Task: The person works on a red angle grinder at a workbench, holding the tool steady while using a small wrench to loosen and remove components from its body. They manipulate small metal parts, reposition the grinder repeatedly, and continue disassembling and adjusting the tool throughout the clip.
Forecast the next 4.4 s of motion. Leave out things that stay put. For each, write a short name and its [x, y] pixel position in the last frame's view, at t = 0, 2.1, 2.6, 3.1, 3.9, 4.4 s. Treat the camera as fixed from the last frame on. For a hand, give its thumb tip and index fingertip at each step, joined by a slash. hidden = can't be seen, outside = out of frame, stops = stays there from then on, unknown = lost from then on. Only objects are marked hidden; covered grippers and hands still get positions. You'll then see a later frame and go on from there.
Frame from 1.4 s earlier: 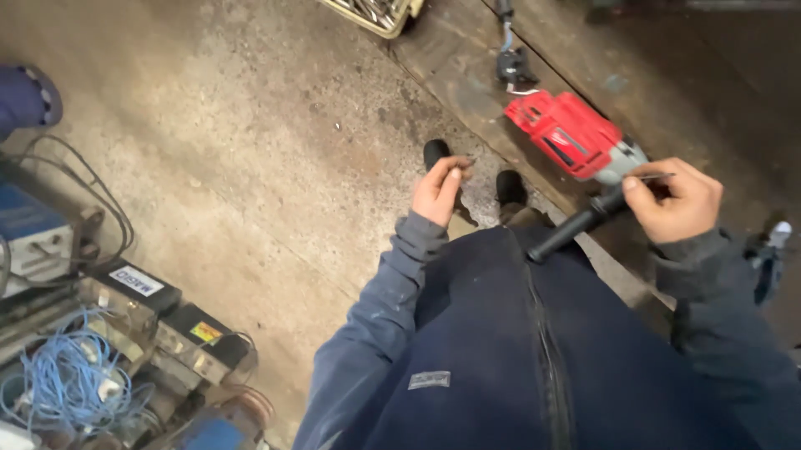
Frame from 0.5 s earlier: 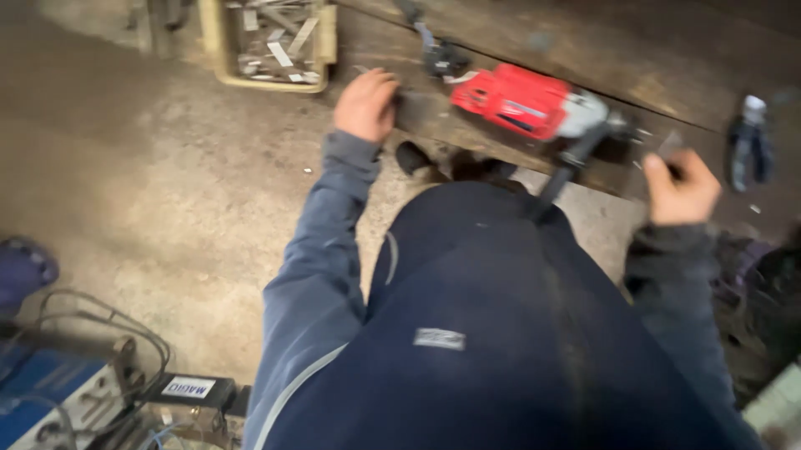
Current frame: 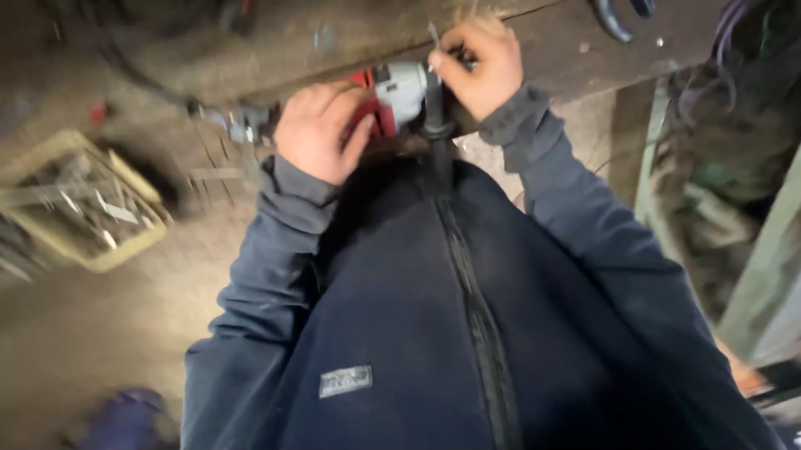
red and grey power tool with black side handle: [373, 103] [386, 116] [398, 105] [398, 98] [387, 95] [390, 94]
small silver hex wrench: [434, 37] [401, 81] [413, 71] [417, 56] [415, 72] [417, 70]
left hand: [363, 119]/[361, 94] [373, 79]/[401, 72] [419, 77]/[412, 64] [414, 74]/[409, 67] [406, 72]/[400, 65] [410, 69]/[403, 62]
right hand: [434, 63]/[448, 57] [419, 58]/[424, 53] [416, 51]/[424, 46] [422, 73]/[426, 61] [422, 68]/[429, 69] [423, 78]/[430, 67]

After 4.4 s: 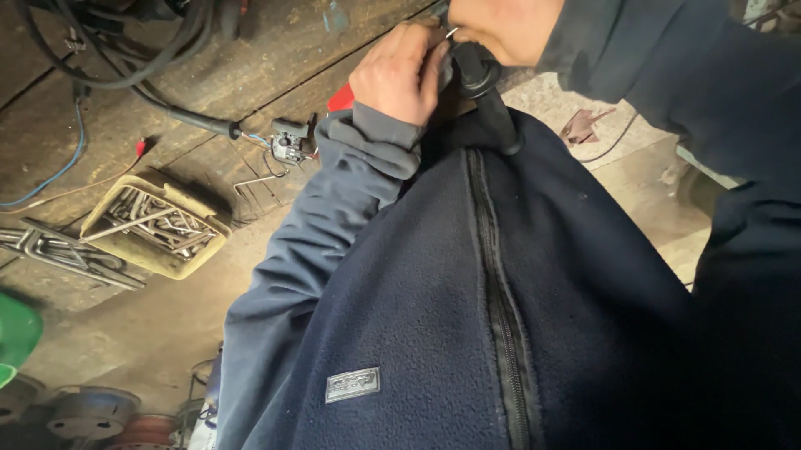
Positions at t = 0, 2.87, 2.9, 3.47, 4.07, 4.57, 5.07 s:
red and grey power tool with black side handle: [423, 79] [425, 82] [425, 82] [420, 85] [415, 78] [400, 73] [401, 68]
small silver hex wrench: [451, 32] [432, 35] [432, 37] [441, 33] [450, 30] [460, 15] [455, 18]
left hand: [444, 44]/[435, 37] [438, 48]/[432, 34] [437, 48]/[431, 35] [434, 51]/[427, 43] [435, 47]/[423, 31] [436, 47]/[421, 34] [435, 42]/[418, 36]
right hand: [458, 42]/[466, 25] [499, 37]/[511, 43] [499, 40]/[511, 45] unknown

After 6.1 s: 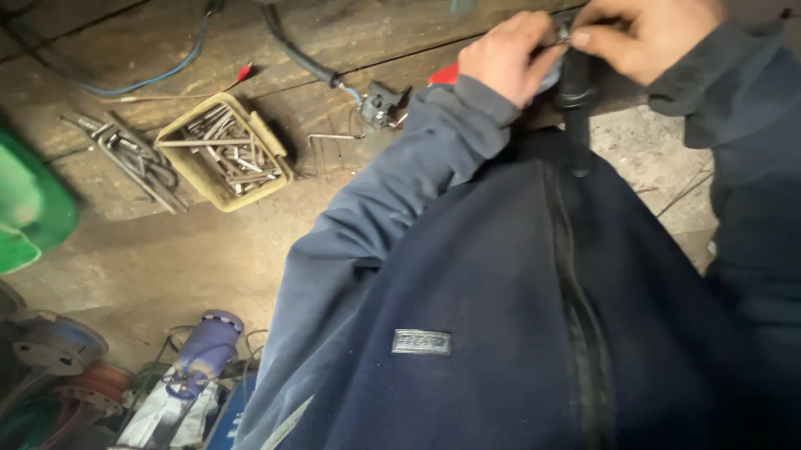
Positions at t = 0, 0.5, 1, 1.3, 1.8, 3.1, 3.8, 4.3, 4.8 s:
red and grey power tool with black side handle: [523, 72] [511, 87] [519, 83] [505, 88] [509, 88] [488, 82] stops
small silver hex wrench: [564, 39] [548, 44] [601, 33] [589, 55] [603, 56] [567, 122] [534, 96] [499, 84] [460, 70]
left hand: [559, 51]/[546, 40] [517, 75]/[530, 37] [532, 60]/[537, 55] [538, 54]/[535, 35] [544, 49]/[549, 38] [536, 97]/[540, 74] [499, 112]/[517, 114] [89, 170]/[79, 161] outside
right hand: [584, 37]/[589, 26] [570, 42]/[572, 26] [606, 43]/[610, 33] [598, 62]/[605, 48] [613, 67]/[620, 56] [541, 116]/[558, 98] [526, 102]/[527, 90] [477, 68]/[475, 53] [464, 93]/[458, 57]

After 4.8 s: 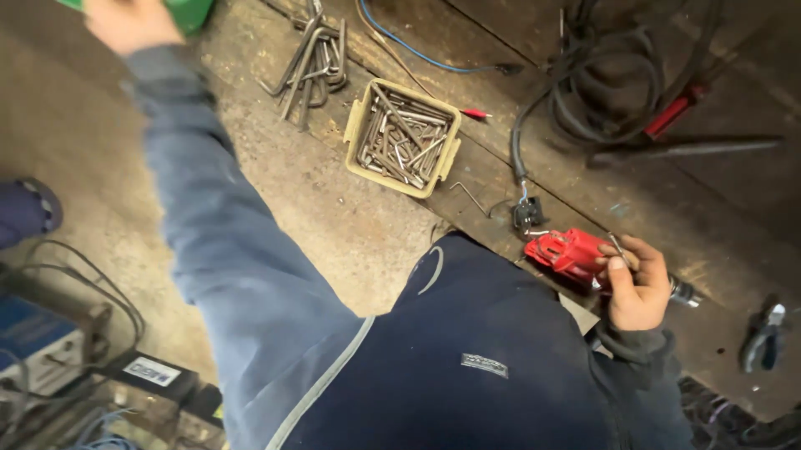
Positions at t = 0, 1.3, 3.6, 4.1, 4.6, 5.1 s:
small silver hex wrench: [618, 247] [612, 354] hidden hidden hidden [603, 344]
left hand: outside [615, 373]/[629, 371] [577, 266]/[615, 225] [579, 272]/[617, 234] [580, 272]/[623, 233] [560, 260]/[604, 225]
right hand: [612, 261]/[619, 240] [610, 362]/[609, 348] [594, 267]/[626, 239] unknown

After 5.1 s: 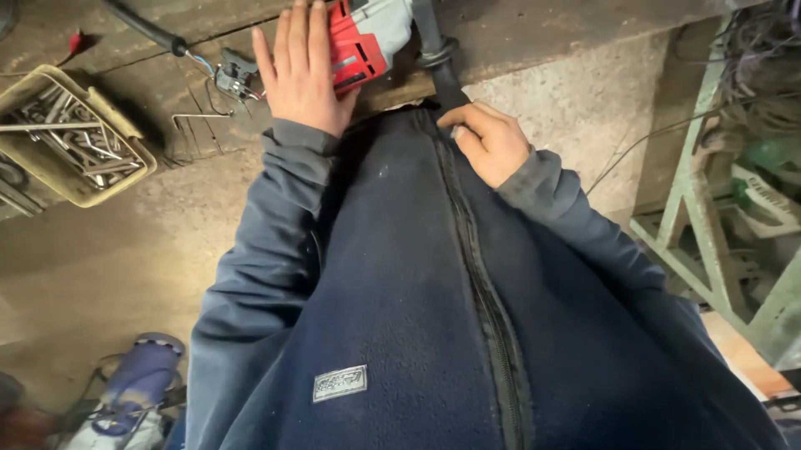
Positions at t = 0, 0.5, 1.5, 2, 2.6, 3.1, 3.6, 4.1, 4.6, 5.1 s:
red and grey power tool with black side handle: [350, 40] [374, 42] [347, 3] outside outside outside [348, 2] [352, 4] [357, 5] outside
small silver hex wrench: [456, 130] [444, 132] [388, 28] [374, 16] [375, 18] [379, 33] [381, 41] [382, 41] [382, 43] hidden
left hand: [353, 84]/[313, 7] [372, 70]/outside [346, 37]/outside [350, 38]/outside [355, 39]/outside [357, 55]/outside [361, 61]/outside [362, 62]/outside [364, 66]/outside [373, 58]/outside
right hand: [459, 128]/[448, 114] [454, 137]/[441, 117] [395, 42]/[394, 25] [387, 20]/[380, 27] [387, 19]/[382, 46] [389, 34]/[389, 52] [393, 41]/[391, 57] [391, 42]/[389, 61] [390, 41]/[391, 66] [390, 47]/[385, 60]

